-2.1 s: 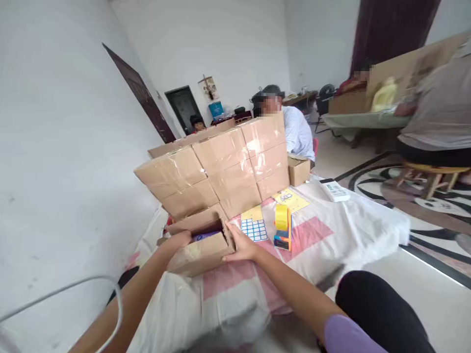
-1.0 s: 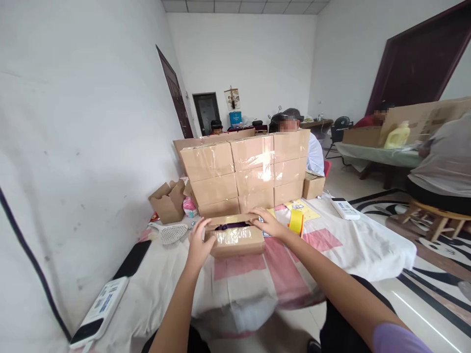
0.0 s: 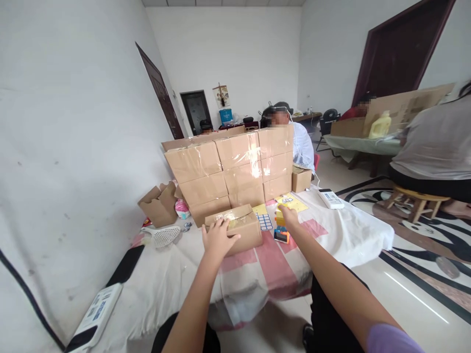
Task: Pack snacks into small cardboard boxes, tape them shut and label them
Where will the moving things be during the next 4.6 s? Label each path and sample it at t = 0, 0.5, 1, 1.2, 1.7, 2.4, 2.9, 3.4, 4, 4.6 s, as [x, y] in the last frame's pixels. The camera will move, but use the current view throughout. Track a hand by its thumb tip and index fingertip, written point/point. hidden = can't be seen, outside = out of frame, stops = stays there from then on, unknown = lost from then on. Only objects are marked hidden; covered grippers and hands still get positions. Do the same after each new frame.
small cardboard box: [237, 229] [234, 231] [225, 235] stops
tape dispenser with yellow roll: [281, 225] [276, 222] [271, 209] [271, 211] [272, 209] [272, 210] [283, 209] [274, 214] [277, 213] [284, 211]
left hand: [238, 235]/[232, 220] [231, 232]/[229, 220] [238, 224]/[238, 214] [260, 225]/[256, 217] [267, 226]/[266, 239] [263, 229]/[264, 238] [273, 233]/[271, 246] [268, 229]/[267, 225] [281, 232]/[271, 234] [278, 240]/[271, 232]
right hand: [278, 207]/[280, 208] [274, 209]/[273, 210] [271, 202]/[267, 198] [272, 203]/[267, 201] [278, 196]/[272, 197] [278, 196]/[272, 199] [291, 191]/[282, 194] [277, 198]/[269, 203] [284, 192]/[274, 202] [275, 200]/[277, 197]

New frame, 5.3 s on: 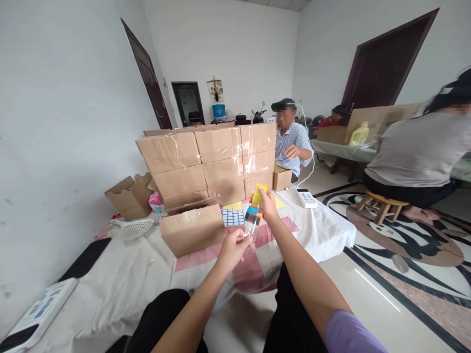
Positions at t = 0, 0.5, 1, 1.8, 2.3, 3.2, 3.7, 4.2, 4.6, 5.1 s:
small cardboard box: [192, 227] [192, 227] [192, 227] [196, 226] [196, 228] [196, 227] [190, 226] [179, 229] [168, 234] [168, 234]
tape dispenser with yellow roll: [256, 205] hidden hidden [263, 213] stops
sheet of blue-bordered labels: [233, 214] [233, 214] [233, 214] [233, 214] [233, 214] [233, 214] [233, 214] [227, 208] [224, 229] [234, 224]
strip of clear tape: [249, 227] [239, 237] [217, 223] [192, 231] [165, 216] [173, 215] stops
left hand: [253, 236]/[245, 242] [242, 235]/[239, 241] [225, 220]/[223, 226] [184, 213]/[189, 202] [203, 222]/[196, 213] [202, 222]/[197, 212] [191, 227]/[201, 217] [182, 227]/[191, 216] [212, 222]/[205, 206] [226, 227]/[227, 219]

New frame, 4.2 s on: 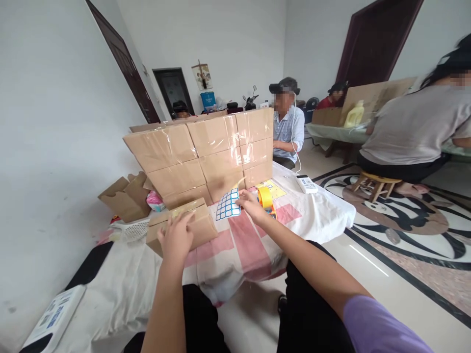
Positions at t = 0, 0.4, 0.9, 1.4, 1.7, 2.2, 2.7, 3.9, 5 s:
small cardboard box: [184, 227] [175, 232] stops
sheet of blue-bordered labels: [230, 201] [230, 224] [240, 217] [242, 222] [238, 221] [237, 212] [235, 217] [237, 205] [237, 205]
left hand: [187, 225]/[194, 213] [218, 218]/[208, 202] [232, 221]/[233, 213] [230, 221]/[234, 219] [228, 220]/[230, 219] [214, 214]/[218, 216] [228, 220]/[229, 217] [216, 215]/[217, 213] [220, 227]/[219, 221]
right hand: [233, 198]/[235, 198] [238, 223]/[235, 219] [236, 219]/[231, 217] [238, 222]/[235, 225] [236, 223]/[234, 226] [243, 217]/[240, 217] [241, 212]/[239, 214] [226, 209]/[228, 215] [220, 225]/[224, 235]

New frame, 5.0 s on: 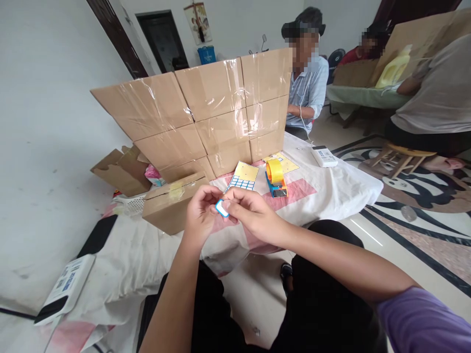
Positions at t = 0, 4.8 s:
small cardboard box: [171, 204] [185, 205]
small blue-bordered label: [222, 208] [220, 196]
left hand: [221, 205]/[220, 197] [166, 198]/[154, 196]
right hand: [220, 203]/[227, 215] [223, 199]/[221, 198]

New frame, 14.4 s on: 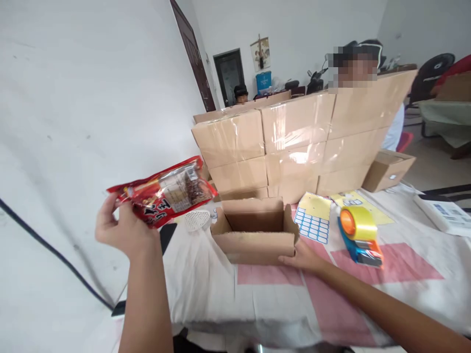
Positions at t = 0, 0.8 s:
small cardboard box with open flaps: [255, 233] [259, 243]
red snack packet: [165, 194] [233, 201]
left hand: [131, 201]/[119, 190] [193, 193]/[188, 183]

